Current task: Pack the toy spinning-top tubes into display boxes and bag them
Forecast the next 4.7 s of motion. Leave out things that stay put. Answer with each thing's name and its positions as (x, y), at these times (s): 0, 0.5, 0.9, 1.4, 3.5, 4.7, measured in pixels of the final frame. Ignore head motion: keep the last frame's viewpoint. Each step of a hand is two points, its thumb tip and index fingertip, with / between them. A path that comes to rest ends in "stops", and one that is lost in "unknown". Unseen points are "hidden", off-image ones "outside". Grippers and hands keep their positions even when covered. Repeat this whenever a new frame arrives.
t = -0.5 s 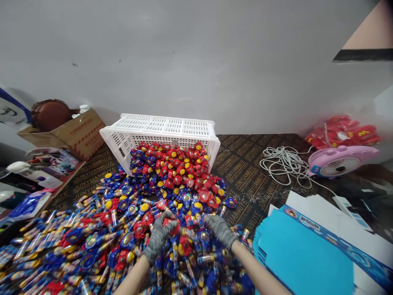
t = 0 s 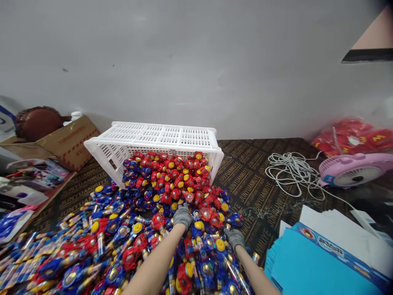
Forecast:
left hand: (193, 217)/(187, 205) (187, 227)/(184, 228) outside unknown

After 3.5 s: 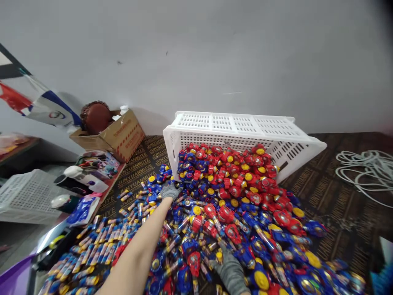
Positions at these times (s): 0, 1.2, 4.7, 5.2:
left hand: (182, 188)/(174, 186) (188, 211)/(187, 208) (161, 191)/(162, 185) (160, 192)/(162, 183)
right hand: (215, 262)/(216, 246) (244, 278)/(239, 255) unknown

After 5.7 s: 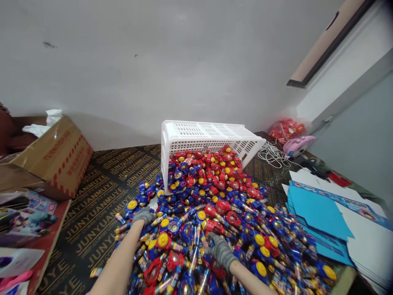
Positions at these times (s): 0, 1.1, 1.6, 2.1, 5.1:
right hand: (205, 249)/(206, 239) outside outside unknown

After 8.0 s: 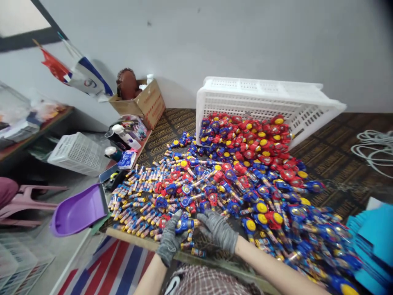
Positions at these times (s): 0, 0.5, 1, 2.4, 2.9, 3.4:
blue spinning-top tube toy: (185, 224) (200, 231) (201, 201) hidden hidden hidden
blue spinning-top tube toy: hidden hidden hidden hidden (237, 235) (251, 280)
left hand: (187, 228)/(181, 212) (197, 231)/(196, 223) (193, 189)/(194, 188) unknown
right hand: (203, 226)/(198, 216) (210, 237)/(213, 240) (213, 206)/(210, 203) (234, 231)/(235, 230) (251, 251)/(250, 238) outside/(260, 278)

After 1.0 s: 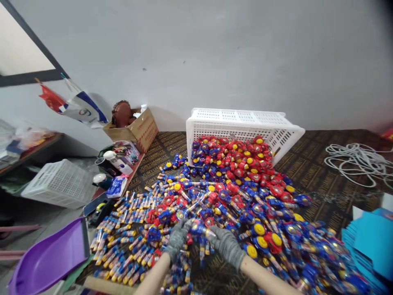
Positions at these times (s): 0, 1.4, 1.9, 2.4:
blue spinning-top tube toy: hidden hidden (236, 267) outside
right hand: (209, 234)/(206, 230) (234, 263)/(235, 261) (253, 286)/(250, 268) outside

